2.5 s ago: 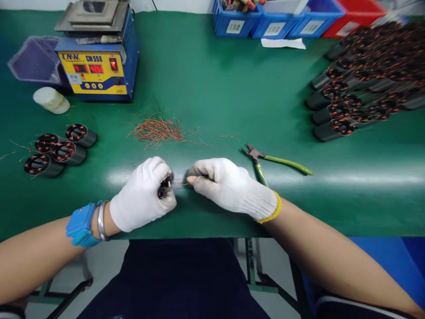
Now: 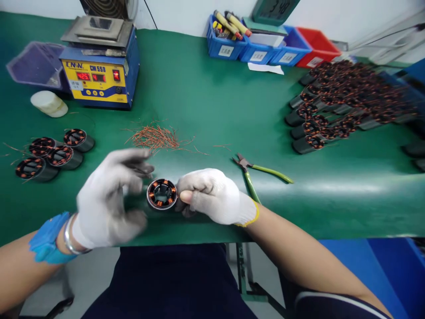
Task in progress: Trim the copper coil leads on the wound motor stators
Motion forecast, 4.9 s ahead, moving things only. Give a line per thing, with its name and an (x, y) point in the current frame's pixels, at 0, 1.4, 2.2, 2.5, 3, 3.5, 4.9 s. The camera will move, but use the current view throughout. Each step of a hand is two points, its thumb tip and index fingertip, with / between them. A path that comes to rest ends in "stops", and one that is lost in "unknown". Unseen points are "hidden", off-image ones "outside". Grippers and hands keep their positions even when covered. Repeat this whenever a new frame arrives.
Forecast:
black stator with copper coils: (162, 194) (158, 188) (150, 182) (151, 179) (150, 179) (152, 179) (166, 176)
green-handled cutting pliers: (253, 172) (253, 172) (252, 176) (251, 180) (192, 219) (180, 208) (186, 159)
right hand: (178, 193)/(183, 206) (175, 193)/(170, 170) (270, 202)/(274, 169) (259, 192)/(265, 182) (198, 238)/(184, 214) (178, 223)/(174, 211) (170, 185)/(178, 166)

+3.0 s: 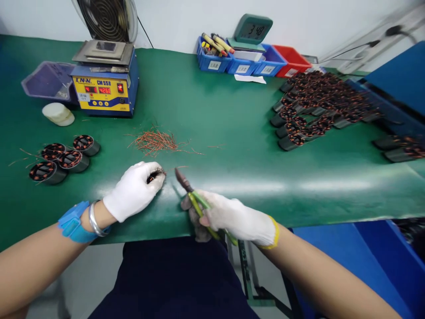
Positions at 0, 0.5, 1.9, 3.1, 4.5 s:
black stator with copper coils: (155, 177) (157, 177) (170, 173) (170, 173) (151, 184)
green-handled cutting pliers: (196, 201) (184, 195) (188, 151) (192, 152) (149, 213)
left hand: (164, 174)/(163, 178) (163, 175)/(165, 179) (136, 145)/(137, 147) (111, 132)/(116, 152) (163, 174)/(165, 176)
right hand: (201, 224)/(187, 207) (182, 215)/(178, 205) (174, 180)/(180, 164) (171, 179)/(180, 164) (166, 213)/(152, 206)

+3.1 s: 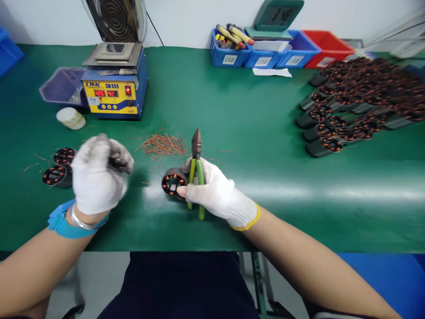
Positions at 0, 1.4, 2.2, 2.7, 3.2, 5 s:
black stator with copper coils: (174, 183) (157, 193) (158, 192) (159, 192) (160, 192) (353, 152)
green-handled cutting pliers: (196, 168) (151, 231) (195, 178) (183, 177) (184, 167) (304, 151)
left hand: (111, 141)/(117, 162) (167, 183)/(170, 184) (151, 188)/(160, 153) (150, 183)/(164, 153) (149, 183)/(164, 151) unknown
right hand: (175, 191)/(186, 173) (169, 225)/(155, 215) (206, 184)/(195, 170) (194, 182)/(183, 167) (192, 172)/(185, 160) (296, 153)/(307, 149)

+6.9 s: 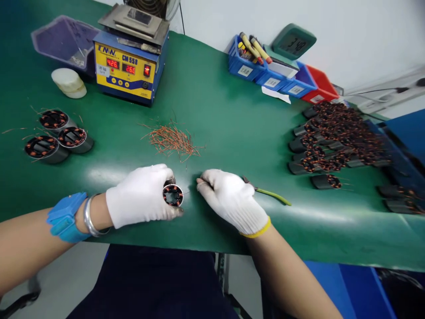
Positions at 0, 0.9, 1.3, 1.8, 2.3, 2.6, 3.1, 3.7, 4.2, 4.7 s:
black stator with copper coils: (172, 193) (172, 192) (169, 194) (171, 190) (173, 191) (172, 192) (170, 193) (172, 199) (174, 199) (176, 201)
left hand: (180, 209)/(170, 190) (177, 201)/(175, 190) (155, 215)/(185, 175) (164, 198)/(172, 190) (177, 220)/(172, 178) (164, 212)/(154, 219) (172, 233)/(158, 232) (178, 205)/(181, 188) (177, 202)/(184, 198) (177, 201)/(184, 199)
right hand: (199, 179)/(203, 187) (193, 202)/(192, 207) (183, 213)/(188, 208) (189, 196)/(185, 196) (188, 203)/(191, 170) (187, 192)/(179, 184) (187, 191)/(182, 191) (191, 197)/(191, 201) (196, 203)/(193, 207) (202, 201)/(207, 176)

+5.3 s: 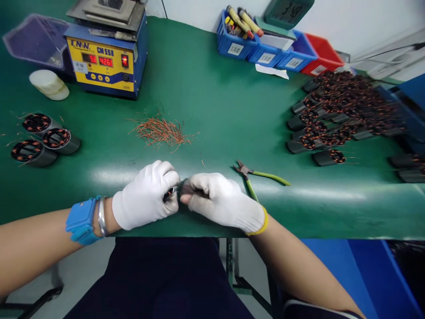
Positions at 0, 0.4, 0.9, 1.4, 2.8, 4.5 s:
black stator with copper coils: (169, 192) (171, 193) (171, 189) (172, 190) (170, 181) (164, 192)
left hand: (169, 190)/(174, 189) (168, 190)/(173, 191) (168, 193)/(174, 186) (170, 193)/(175, 186) (170, 176)/(169, 171) (173, 197)/(168, 188)
right hand: (185, 196)/(187, 193) (200, 182)/(206, 199) (180, 188)/(187, 199) (179, 190)/(186, 201) (186, 186)/(187, 194) (178, 195)/(187, 202)

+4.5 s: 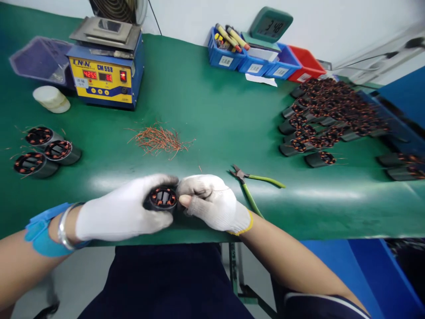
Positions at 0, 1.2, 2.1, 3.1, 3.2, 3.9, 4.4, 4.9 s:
black stator with copper coils: (162, 198) (158, 182) (155, 176) (163, 193) (168, 193) (170, 178) (170, 180) (172, 174)
green-handled cutting pliers: (248, 182) (249, 183) (197, 205) (183, 173) (183, 178) (190, 174) stops
left hand: (171, 203)/(165, 195) (165, 185)/(161, 182) (166, 175)/(163, 181) (163, 197)/(171, 181) (166, 196)/(173, 179) (170, 183)/(154, 187) (155, 175)/(146, 185) (136, 143)/(129, 158)
right hand: (176, 201)/(184, 207) (265, 208)/(267, 179) (202, 231)/(180, 204) (170, 193)/(175, 175) (170, 192)/(175, 177) (172, 185)/(178, 167) (170, 182)/(179, 167) (171, 174)/(182, 165)

